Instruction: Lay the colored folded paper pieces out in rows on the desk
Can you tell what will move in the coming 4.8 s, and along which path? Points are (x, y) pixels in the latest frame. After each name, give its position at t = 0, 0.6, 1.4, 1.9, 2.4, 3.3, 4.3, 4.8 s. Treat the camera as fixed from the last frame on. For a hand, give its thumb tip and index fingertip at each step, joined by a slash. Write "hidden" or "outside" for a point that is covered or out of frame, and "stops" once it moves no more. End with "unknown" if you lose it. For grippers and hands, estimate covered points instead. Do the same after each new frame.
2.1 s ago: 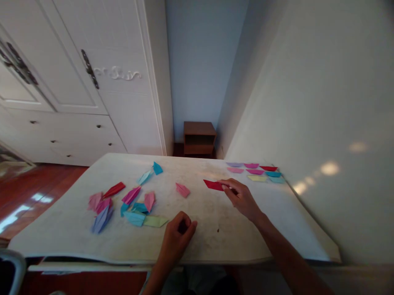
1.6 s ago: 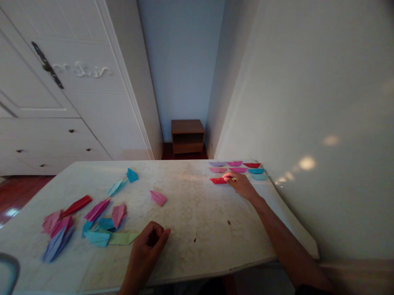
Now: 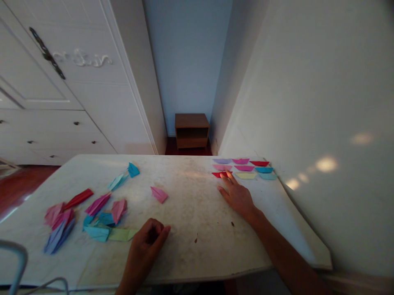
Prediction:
light green folded paper boat: (122, 234) (122, 234) (122, 234) (126, 236) (131, 237) (152, 235) (204, 174) (238, 191)
left hand: (167, 227)/(157, 237) (166, 229)/(157, 238) (158, 223)/(154, 227) (128, 230)/(130, 224) (124, 247)/(128, 232) (144, 235)/(144, 234) (197, 171)/(198, 169) (230, 186)/(228, 188)
right hand: (220, 187)/(221, 175) (220, 187)/(220, 178) (204, 231)/(201, 227) (203, 232)/(202, 227) (202, 232)/(201, 226) (202, 234)/(199, 231) (203, 237)/(197, 236) (203, 237)/(199, 241)

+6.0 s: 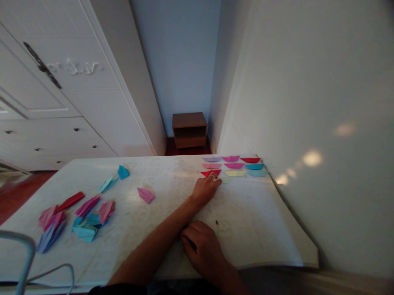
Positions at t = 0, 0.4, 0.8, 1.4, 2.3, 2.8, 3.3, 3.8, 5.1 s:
left hand: (217, 184)/(218, 183) (218, 182)/(219, 182) (223, 182)/(224, 178) (237, 175)/(233, 174) (209, 186)/(208, 179) (166, 220)/(170, 217) (142, 227)/(148, 230) (145, 233)/(151, 233) (147, 237)/(150, 239)
right hand: (184, 238)/(181, 242) (184, 238)/(181, 241) (184, 238)/(181, 241) (187, 237)/(181, 238) (183, 238)/(178, 238) (182, 237)/(179, 235) (168, 238)/(171, 233) (126, 234)/(127, 229) (108, 187)/(106, 186)

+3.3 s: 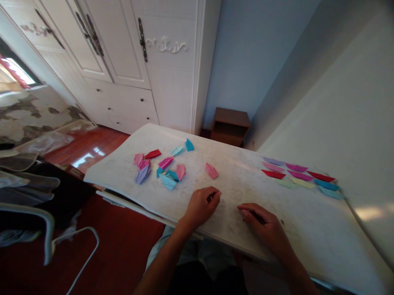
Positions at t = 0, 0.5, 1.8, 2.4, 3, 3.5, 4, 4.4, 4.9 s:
light blue folded paper piece: (178, 151) (178, 151) (179, 151) (185, 160) (220, 186) (236, 199) (232, 197) (265, 193) (339, 215)
left hand: (219, 193)/(220, 198) (221, 199)/(221, 201) (223, 202)/(220, 206) (220, 199)/(219, 204) (213, 194)/(214, 193) (224, 205)/(229, 198) (224, 202)/(223, 203) (226, 202)/(222, 195) (225, 203)/(220, 194)
right hand: (244, 211)/(239, 209) (215, 192)/(212, 189) (186, 151)/(182, 150) (191, 157)/(191, 155) (231, 179)/(226, 176) (245, 189)/(239, 186) (236, 200)/(232, 195) (270, 191)/(263, 190) (348, 215)/(335, 209)

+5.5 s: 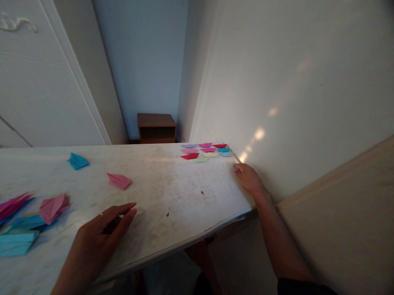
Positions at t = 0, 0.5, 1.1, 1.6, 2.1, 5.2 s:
blue folded paper boat: outside outside outside outside outside (2, 222)
left hand: (135, 215)/(135, 207) (135, 215)/(134, 207) (135, 215)/(133, 207) (131, 213)/(135, 210) (79, 208)/(80, 195) outside
right hand: (235, 169)/(233, 165) (239, 170)/(236, 166) (241, 168)/(241, 162) (211, 181)/(214, 193) (195, 197)/(206, 206) unknown

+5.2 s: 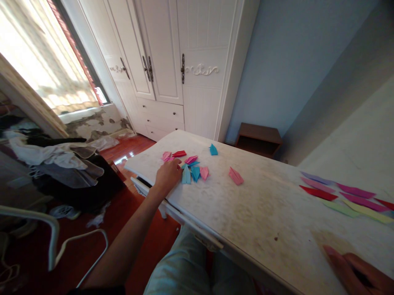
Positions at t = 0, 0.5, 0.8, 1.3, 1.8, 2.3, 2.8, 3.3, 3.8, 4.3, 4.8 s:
blue folded paper boat: (190, 165) (189, 157) (195, 150) (267, 153) outside outside outside outside outside stops
left hand: (180, 169)/(181, 163) (181, 166)/(184, 162) (189, 161)/(190, 158) (255, 159)/(252, 158) (371, 207)/(378, 212) (386, 213)/(386, 215) outside/(391, 241) outside (385, 233)/(382, 235) (252, 212)/(248, 216) (226, 203)/(223, 209)

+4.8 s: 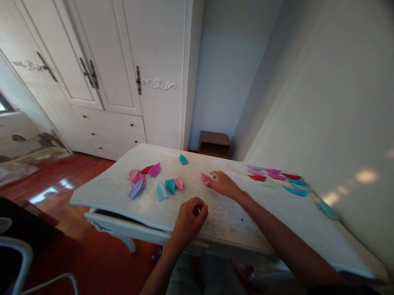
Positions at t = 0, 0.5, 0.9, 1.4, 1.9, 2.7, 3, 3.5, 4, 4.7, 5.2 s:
pink folded paper piece: (206, 179) (220, 176) (285, 193) (313, 205) (313, 201) (310, 201) (310, 201) hidden hidden hidden (318, 206)
left hand: (205, 206)/(203, 212) (205, 204)/(203, 210) (208, 204)/(202, 207) (209, 204)/(203, 205) (206, 205)/(201, 204) (206, 206)/(200, 205) (204, 208)/(199, 205) (209, 207)/(202, 205) stops
right hand: (208, 183)/(210, 176) (220, 181)/(221, 173) (284, 196)/(285, 194) (318, 209)/(323, 208) (308, 210)/(306, 197) (312, 207)/(316, 202) (308, 204)/(311, 198) (295, 194)/(293, 188) (285, 192)/(288, 191) (283, 193)/(287, 187) (279, 189)/(286, 192)

